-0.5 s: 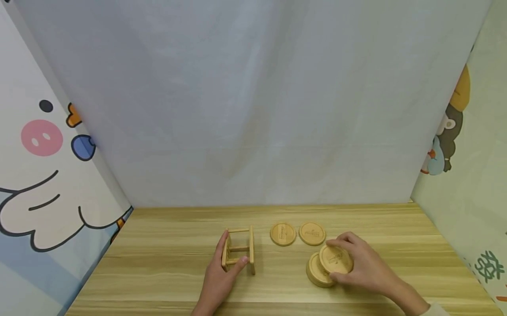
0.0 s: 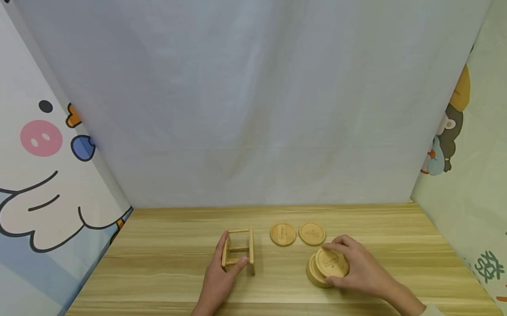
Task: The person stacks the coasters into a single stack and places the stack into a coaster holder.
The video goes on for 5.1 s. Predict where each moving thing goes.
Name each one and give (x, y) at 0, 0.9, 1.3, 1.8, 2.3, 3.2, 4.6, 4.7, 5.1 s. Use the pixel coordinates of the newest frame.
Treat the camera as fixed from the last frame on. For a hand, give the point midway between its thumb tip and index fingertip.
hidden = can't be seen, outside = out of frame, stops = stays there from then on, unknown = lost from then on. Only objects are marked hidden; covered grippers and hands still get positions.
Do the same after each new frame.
right hand: (316, 257) (310, 259) (310, 259) (309, 259) (310, 250) (311, 226) (308, 222) stops

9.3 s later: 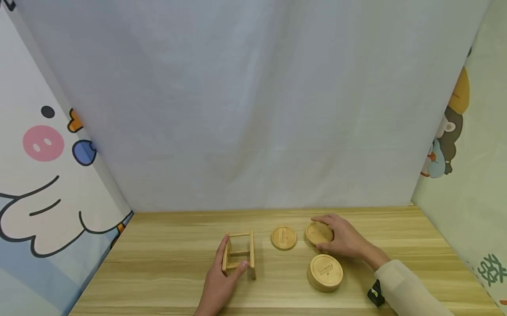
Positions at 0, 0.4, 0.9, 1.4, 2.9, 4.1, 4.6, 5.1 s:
round wooden coaster: (319, 233) (320, 233) (321, 234) (322, 236) (325, 246) (328, 254) (328, 257) (328, 260)
right hand: (307, 228) (308, 226) (309, 227) (309, 230) (310, 240) (312, 247) (312, 250) (312, 252)

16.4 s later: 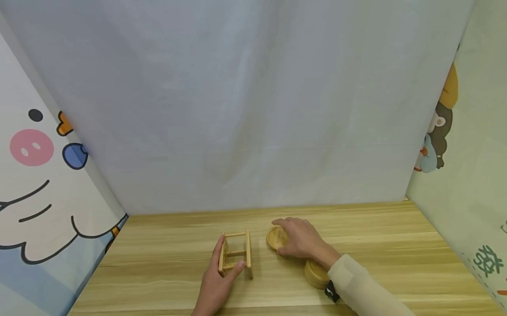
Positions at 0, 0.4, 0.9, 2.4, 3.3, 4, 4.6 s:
round wooden coaster: (279, 238) (281, 237) (284, 237) (299, 240) (307, 242) (318, 250) (323, 254)
right hand: (273, 232) (274, 231) (276, 231) (289, 232) (297, 234) (306, 241) (310, 245)

